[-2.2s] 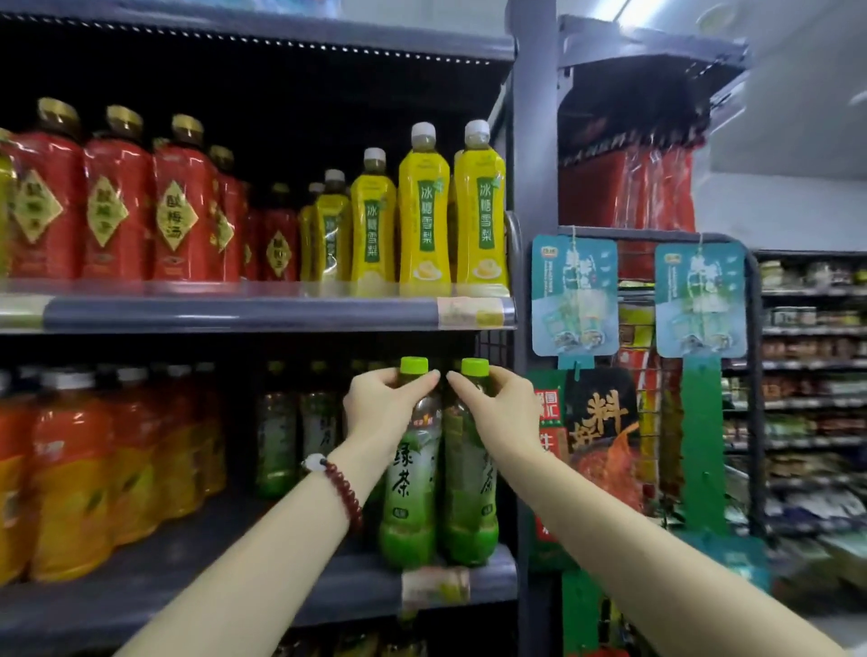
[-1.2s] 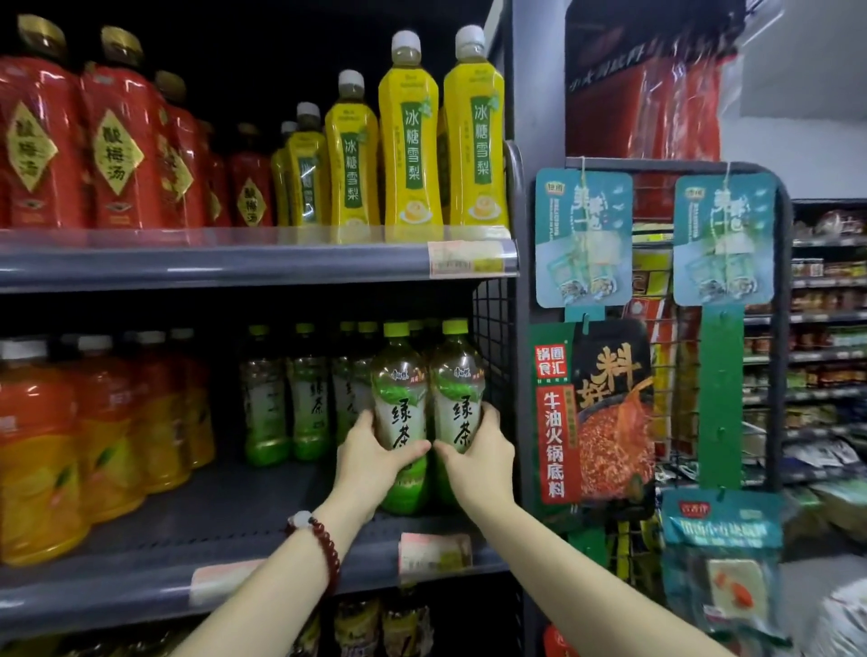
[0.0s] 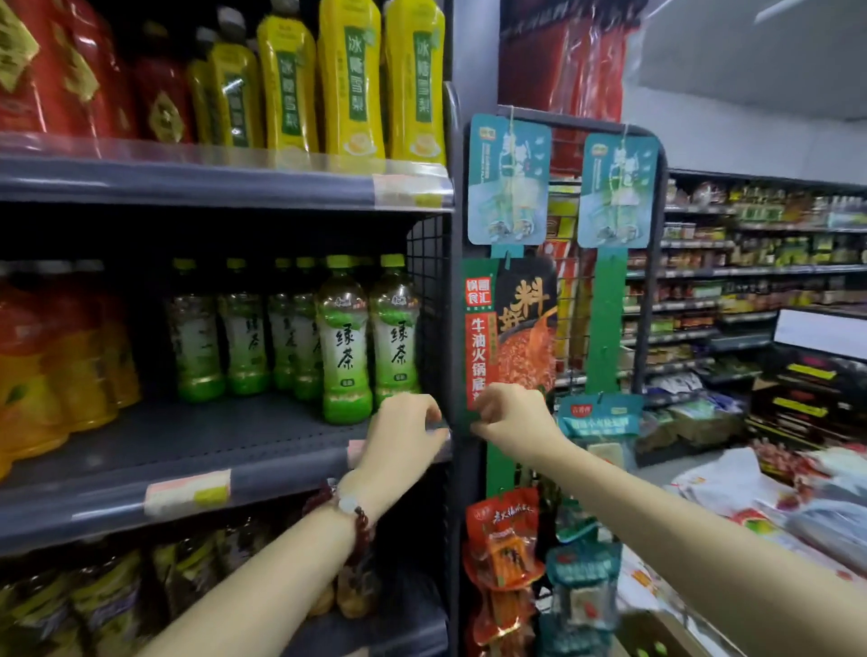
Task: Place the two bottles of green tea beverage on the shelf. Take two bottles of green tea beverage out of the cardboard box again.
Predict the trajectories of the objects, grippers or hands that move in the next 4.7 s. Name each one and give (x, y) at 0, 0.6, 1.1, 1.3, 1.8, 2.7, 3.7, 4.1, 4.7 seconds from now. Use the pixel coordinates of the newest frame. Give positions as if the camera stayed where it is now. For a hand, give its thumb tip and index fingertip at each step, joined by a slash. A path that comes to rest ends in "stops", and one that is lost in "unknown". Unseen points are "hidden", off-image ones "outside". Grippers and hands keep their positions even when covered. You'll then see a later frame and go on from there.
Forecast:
green tea bottle with green cap: hidden outside outside outside outside outside outside (643, 643) (659, 513)
green tea bottle with green cap: hidden outside outside outside outside outside outside (661, 637) (680, 513)
left hand: (442, 423)/(440, 413) (702, 505)/(701, 502) (758, 488)/(754, 490) (744, 472)/(739, 475) (711, 483)/(706, 484) (655, 650)/(642, 639) (646, 644)/(636, 638) (651, 624)/(641, 619) (664, 499)/(656, 494)
right hand: (476, 423)/(477, 407) (788, 533)/(774, 518) (815, 528)/(806, 519) (794, 503)/(789, 498) (747, 495)/(743, 493) (668, 646)/(666, 637) (647, 642)/(646, 639) (652, 626)/(652, 620) (667, 501)/(666, 500)

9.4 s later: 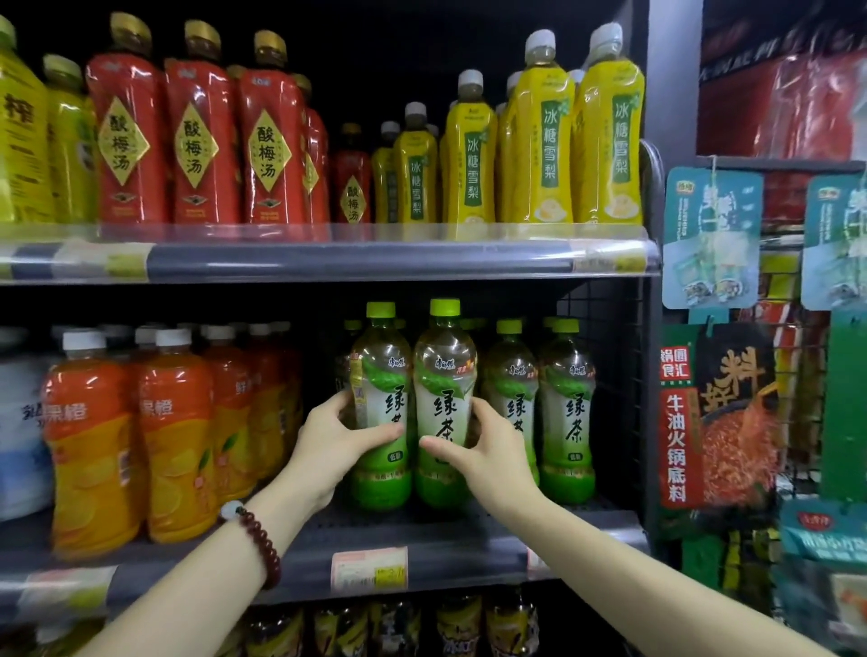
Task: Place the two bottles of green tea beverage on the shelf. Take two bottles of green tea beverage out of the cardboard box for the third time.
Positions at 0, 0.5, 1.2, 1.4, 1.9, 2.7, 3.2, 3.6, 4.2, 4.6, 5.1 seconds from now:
green tea bottle with green cap: (381, 406) (370, 418) (309, 416) (303, 416) (300, 415) (298, 416) hidden hidden hidden hidden hidden
green tea bottle with green cap: (444, 405) (425, 416) (359, 413) (352, 414) (349, 414) (352, 415) hidden hidden hidden hidden hidden
left hand: (406, 433)/(386, 394) (390, 443)/(374, 400) (322, 435)/(311, 401) (316, 434)/(301, 402) (312, 446)/(289, 410) (495, 464)/(490, 450) outside/(862, 578) outside outside outside outside
right hand: (419, 437)/(444, 401) (409, 438)/(433, 414) (340, 439)/(370, 415) (332, 438)/(367, 416) (330, 446)/(375, 414) (529, 497)/(536, 474) outside outside outside outside outside

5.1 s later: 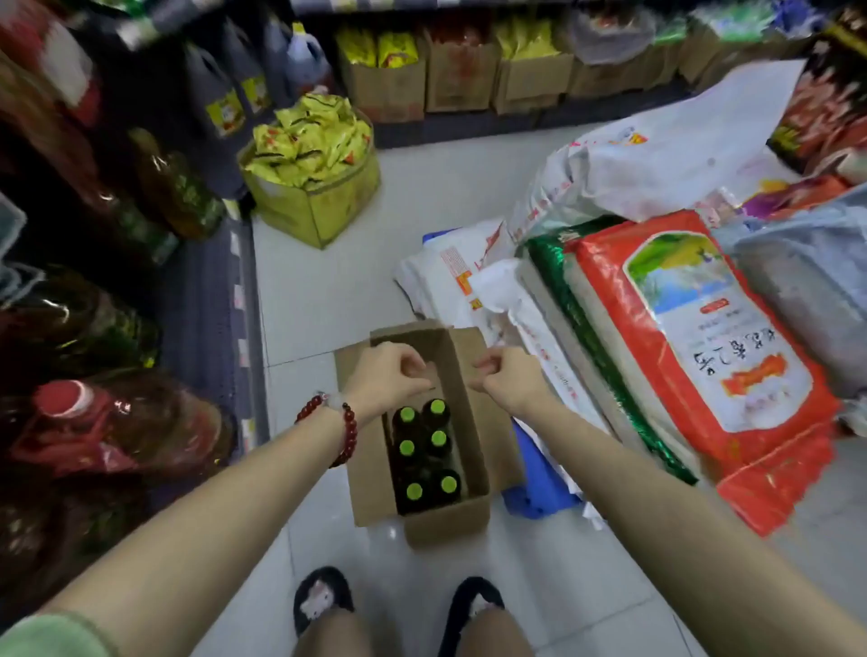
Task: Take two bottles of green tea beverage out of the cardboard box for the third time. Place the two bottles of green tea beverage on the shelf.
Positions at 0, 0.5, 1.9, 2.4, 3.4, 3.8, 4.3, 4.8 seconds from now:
green tea bottle with green cap: (406, 425) (406, 425) (408, 403) (394, 309) hidden hidden hidden hidden
green tea bottle with green cap: (436, 417) (436, 417) (432, 406) (442, 307) hidden hidden hidden hidden
left hand: (435, 383)/(428, 370) (415, 422)/(408, 403) (424, 381)/(416, 372) (424, 270)/(419, 258) unknown
right hand: (466, 383)/(475, 373) (431, 417)/(439, 400) (423, 386)/(430, 386) (428, 267)/(439, 274) unknown

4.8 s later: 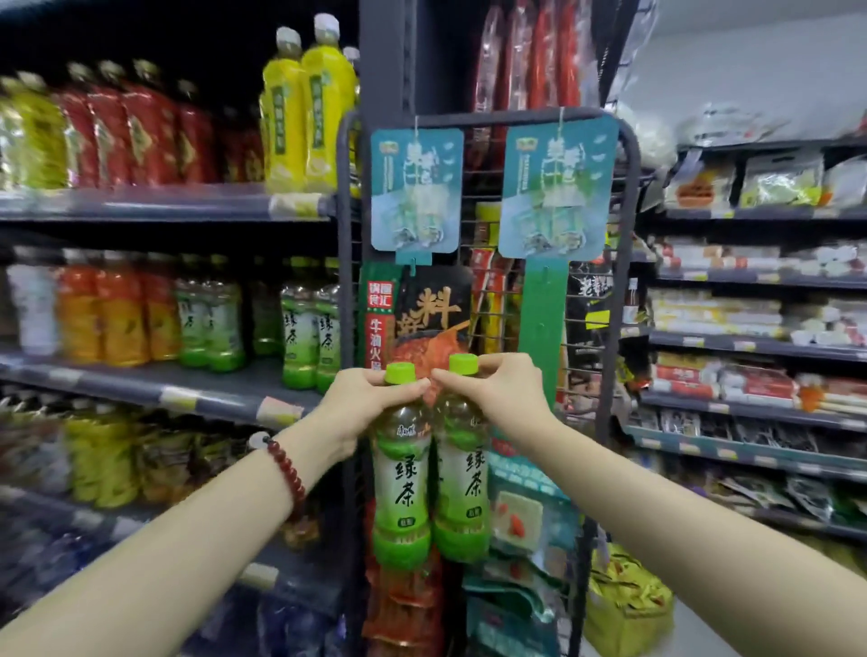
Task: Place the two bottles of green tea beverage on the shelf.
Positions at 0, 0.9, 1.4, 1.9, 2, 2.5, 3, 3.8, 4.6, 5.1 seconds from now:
green tea bottle with green cap: (401, 467) (149, 336) (169, 305) (198, 316) (201, 317) (203, 317) (222, 320) (237, 318) stops
green tea bottle with green cap: (462, 461) (198, 335) (208, 309) (228, 319) (230, 321) (240, 322) (243, 321) (259, 319) stops
left hand: (432, 388)/(430, 387) (184, 276)/(182, 274) (192, 257)/(192, 253) (205, 273)/(224, 268) (209, 293)/(220, 267) (210, 338)/(214, 318) (220, 342)/(227, 322) (234, 338)/(238, 319) (231, 334)/(232, 321) (218, 339)/(224, 323)
right hand: (428, 371)/(453, 385) (172, 261)/(205, 282) (187, 250)/(209, 259) (211, 262)/(250, 269) (217, 276)/(265, 271) (221, 328)/(274, 309) (225, 338)/(269, 317) (243, 329)/(285, 317) (247, 329)/(287, 317) (247, 337)/(262, 339)

